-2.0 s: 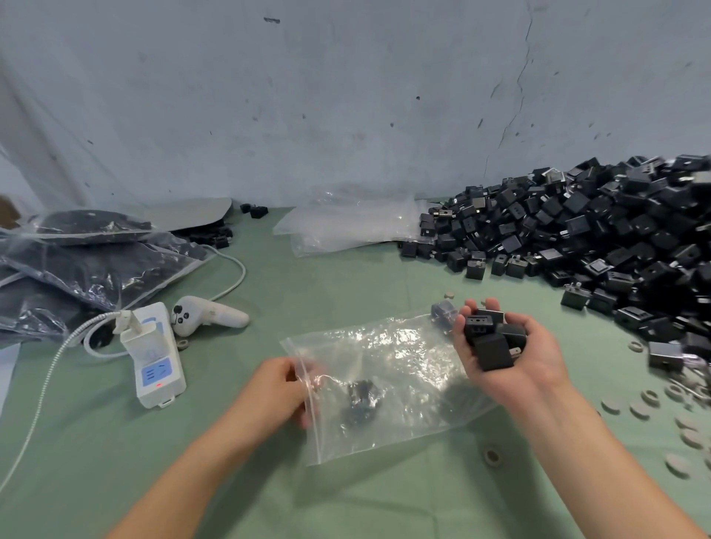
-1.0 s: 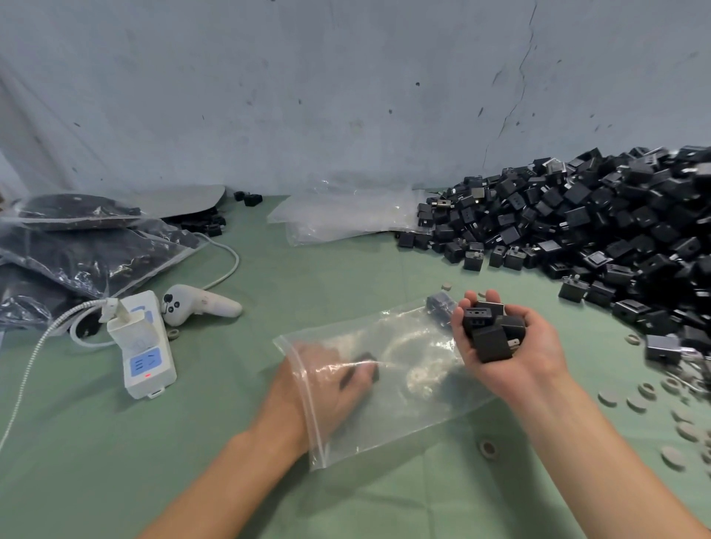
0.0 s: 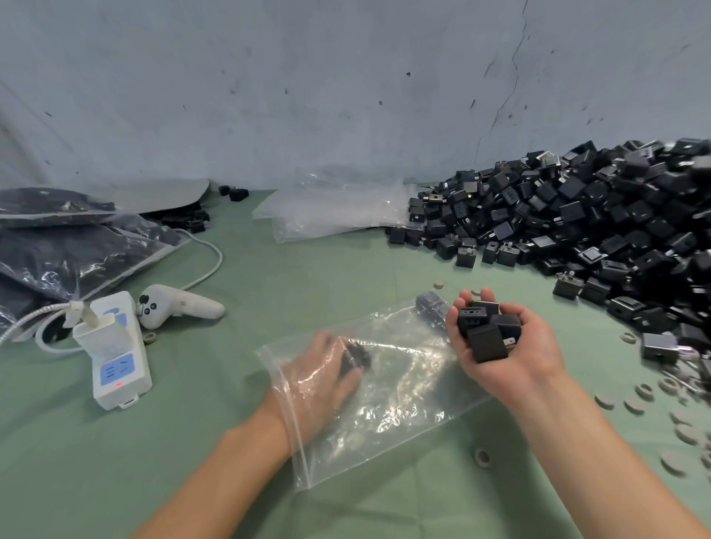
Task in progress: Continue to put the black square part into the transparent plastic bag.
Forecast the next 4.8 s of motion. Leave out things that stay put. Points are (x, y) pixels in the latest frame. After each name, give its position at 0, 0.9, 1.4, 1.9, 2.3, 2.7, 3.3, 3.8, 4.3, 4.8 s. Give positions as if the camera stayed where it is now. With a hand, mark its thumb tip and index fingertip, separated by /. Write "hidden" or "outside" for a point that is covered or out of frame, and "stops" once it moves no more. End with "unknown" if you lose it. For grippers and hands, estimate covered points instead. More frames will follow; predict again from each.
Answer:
transparent zip bag: (367, 383) (372, 383) (371, 384) (379, 376) (370, 381) (375, 381) (370, 414) (370, 414) (373, 389) (368, 379)
black square charger: (354, 356) (350, 355) (367, 334) (406, 313) stops
black square charger: (472, 319) (485, 312) (482, 314) (480, 316) (480, 315) (471, 318) (417, 342) (342, 304) (286, 374) (336, 374)
black square charger: (487, 343) (498, 337) (496, 339) (493, 341) (491, 341) (483, 345) (433, 369) (444, 367) (482, 347) (485, 344)
black square charger: (485, 308) (499, 303) (497, 304) (495, 307) (495, 307) (487, 309) (433, 327) (433, 327) (479, 315) (481, 310)
black square charger: (505, 327) (519, 321) (516, 323) (514, 324) (513, 325) (505, 329) (452, 347) (456, 344) (499, 329) (502, 324)
left hand: (358, 364)/(349, 340) (345, 378)/(368, 362) (356, 348)/(360, 322) (404, 319)/(403, 299) (399, 342)/(391, 310) (349, 349)/(374, 344) (397, 338)/(419, 312) (345, 307)/(341, 280) (294, 379)/(301, 368) (326, 375)/(330, 366)
right hand: (493, 306)/(481, 287) (506, 300)/(495, 282) (505, 302)/(496, 284) (503, 302)/(495, 285) (501, 301)/(494, 286) (492, 306)/(486, 286) (441, 316)/(434, 300) (443, 310)/(433, 293) (480, 306)/(473, 291) (483, 303)/(475, 287)

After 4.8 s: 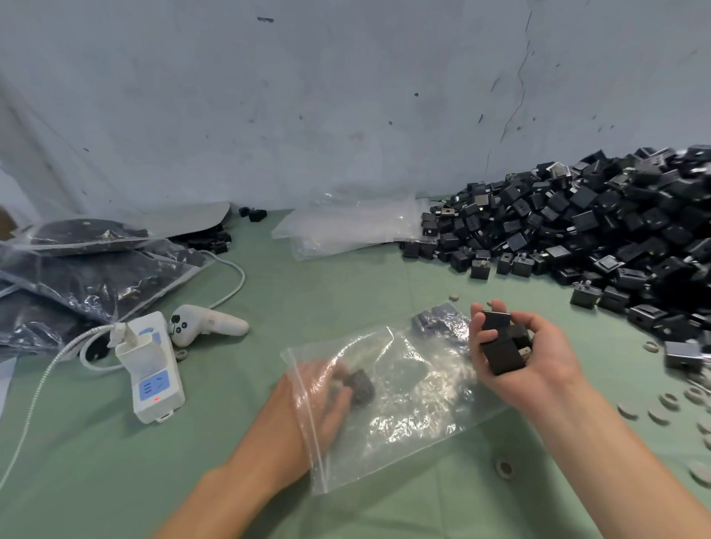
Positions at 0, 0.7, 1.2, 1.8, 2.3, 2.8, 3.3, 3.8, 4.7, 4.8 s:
transparent zip bag: (389, 391) (394, 391) (392, 395) (390, 398) (392, 399) (393, 389) (394, 416) (394, 416) (385, 399) (384, 399)
black square charger: (358, 387) (415, 364) (432, 342) (438, 338) (438, 338) hidden hidden hidden hidden hidden
black square charger: (502, 356) (510, 350) (511, 348) (508, 351) (509, 351) (497, 359) (454, 379) (360, 323) (344, 398) (344, 398)
black square charger: (497, 322) (507, 318) (511, 316) (508, 319) (509, 319) (496, 327) (449, 342) (467, 334) (478, 332) (479, 331)
black square charger: (518, 336) (526, 332) (529, 331) (526, 333) (527, 333) (515, 341) (469, 357) (483, 353) (491, 347) (493, 347)
left hand: (348, 388)/(352, 380) (404, 372)/(414, 351) (428, 361)/(445, 352) (430, 374)/(445, 365) (440, 366)/(459, 339) (339, 379)/(365, 384) (405, 345)/(425, 342) (377, 333)/(361, 311) (337, 416)/(346, 395) (329, 414)/(334, 410)
right hand: (498, 315)/(489, 300) (509, 310)/(501, 295) (512, 309)/(505, 296) (508, 313)/(502, 299) (510, 312)/(503, 299) (498, 319)/(491, 305) (449, 326)/(441, 314) (470, 313)/(458, 308) (475, 312)/(467, 309) (476, 311)/(470, 309)

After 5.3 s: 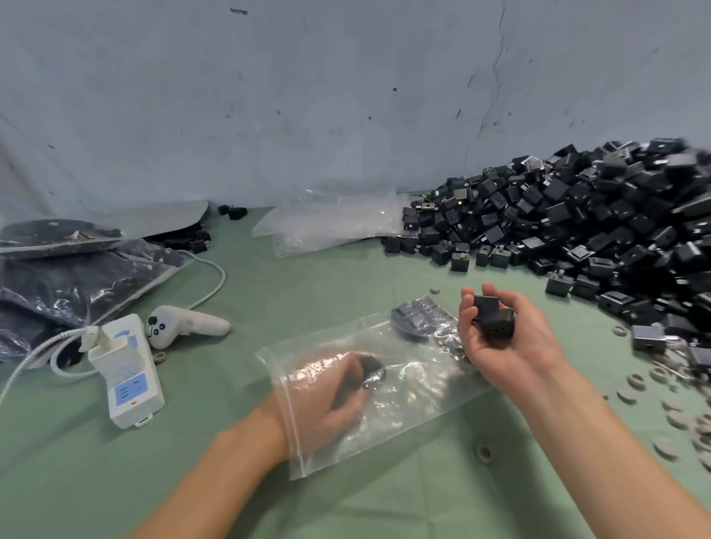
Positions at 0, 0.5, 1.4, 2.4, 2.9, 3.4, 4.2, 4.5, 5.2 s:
transparent zip bag: (372, 383) (372, 388) (371, 401) (370, 398) (371, 401) (373, 402) (366, 375) (366, 375) (370, 391)
black square charger: (369, 370) (386, 369) (391, 376) (424, 353) (438, 349) (440, 345) hidden hidden hidden
black square charger: (485, 308) (490, 307) (481, 314) (490, 311) (494, 309) (490, 307) (358, 326) (330, 335) (324, 395)
black square charger: (498, 323) (501, 324) (493, 329) (503, 325) (505, 323) (502, 323) (395, 361) (385, 377) hidden
left hand: (369, 398)/(372, 379) (395, 381)/(402, 360) (363, 397)/(370, 381) (419, 382)/(433, 365) (428, 384)/(448, 351) (420, 378)/(445, 348) (300, 320)/(314, 316) (332, 350)/(326, 330) (330, 415)/(319, 405)
right hand: (486, 290)/(478, 286) (490, 290)/(483, 285) (481, 298)/(472, 292) (492, 293)/(486, 288) (495, 292)/(489, 287) (492, 289)/(483, 287) (366, 306)/(349, 304) (348, 336)/(331, 312) (434, 301)/(421, 294)

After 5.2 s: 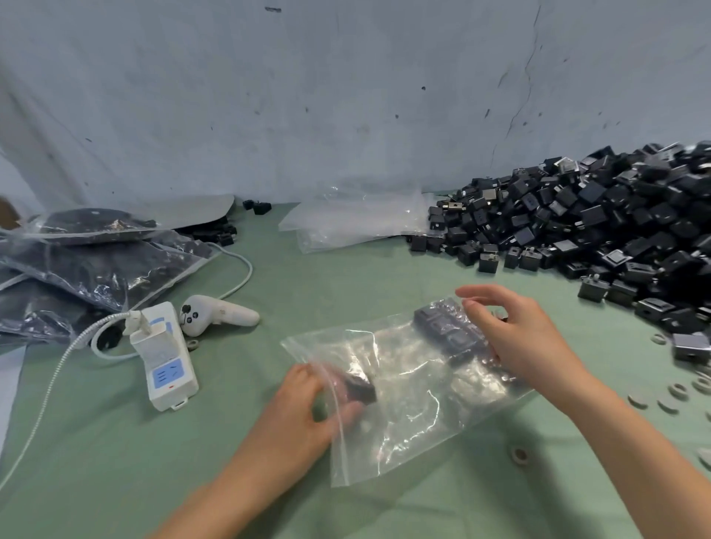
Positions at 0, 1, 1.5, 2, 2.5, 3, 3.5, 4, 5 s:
transparent zip bag: (402, 387) (415, 384) (410, 390) (412, 390) (413, 392) (414, 392) (421, 389) (404, 407) (405, 388)
black square charger: (359, 388) (436, 379) (449, 371) (465, 366) (467, 363) (480, 365) (479, 360) hidden hidden
black square charger: hidden hidden hidden hidden hidden hidden hidden (408, 316) (356, 393)
left hand: (365, 407)/(353, 397) (437, 396)/(427, 385) (456, 389)/(453, 334) (473, 382)/(476, 349) (480, 384)/(456, 371) (475, 373)/(479, 370) (393, 378)/(408, 380) (306, 323)/(326, 316) (367, 411)/(369, 394)
right hand: (469, 300)/(456, 292) (529, 364)/(528, 367) (534, 371)/(525, 366) (535, 371)/(524, 365) (536, 372)/(536, 377) (539, 371)/(547, 380) (529, 303)/(524, 300) (413, 316)/(405, 293) (387, 379)/(344, 346)

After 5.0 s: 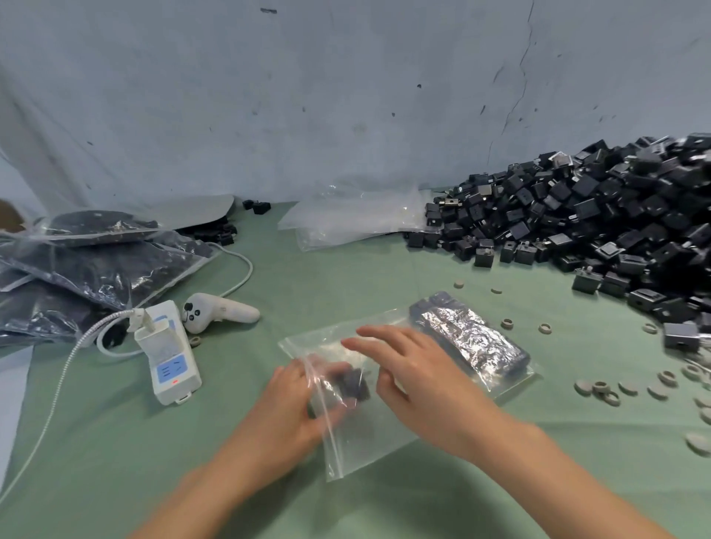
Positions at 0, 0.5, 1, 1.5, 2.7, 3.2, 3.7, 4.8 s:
transparent zip bag: (400, 378) (416, 371) (394, 388) (398, 387) (382, 374) (376, 360) stops
black square charger: (353, 385) (412, 385) (465, 385) (488, 376) (461, 376) hidden hidden hidden
handful of black chargers: hidden hidden hidden hidden hidden hidden (660, 315) (647, 303)
right hand: (383, 370)/(341, 339) (347, 381)/(329, 381) (442, 293)/(420, 278) (530, 351)/(520, 354) (515, 334)/(518, 326) (602, 304)/(609, 289) (690, 292)/(674, 297) (671, 280)/(654, 281)

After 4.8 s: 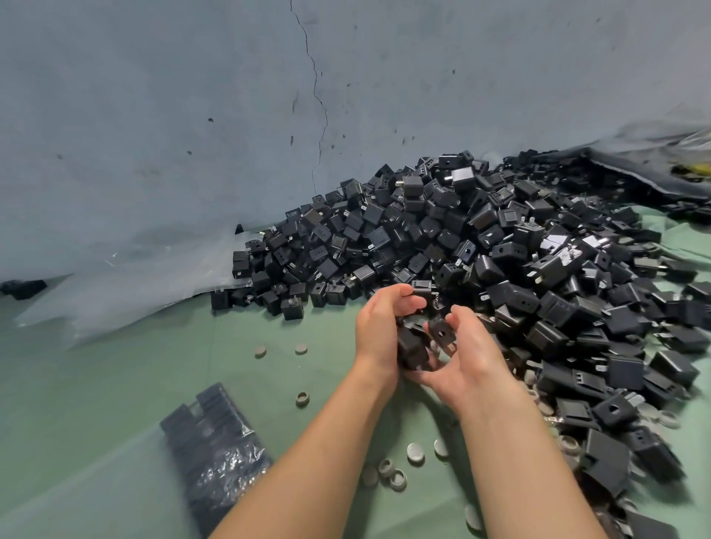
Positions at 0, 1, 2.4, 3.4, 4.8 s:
transparent zip bag: (128, 489) (128, 489) (128, 489) (130, 530) (176, 526)
handful of black chargers: (428, 339) (464, 315) (259, 445) (251, 470) (246, 434)
black square charger: hidden (402, 308) outside outside (98, 475)
left hand: (408, 293)/(420, 295) (408, 317)/(412, 315) outside outside (68, 535)/(105, 491)
right hand: (443, 308)/(429, 313) (490, 296)/(472, 278) (233, 408)/(258, 377) (221, 431)/(244, 393) (221, 394)/(236, 370)

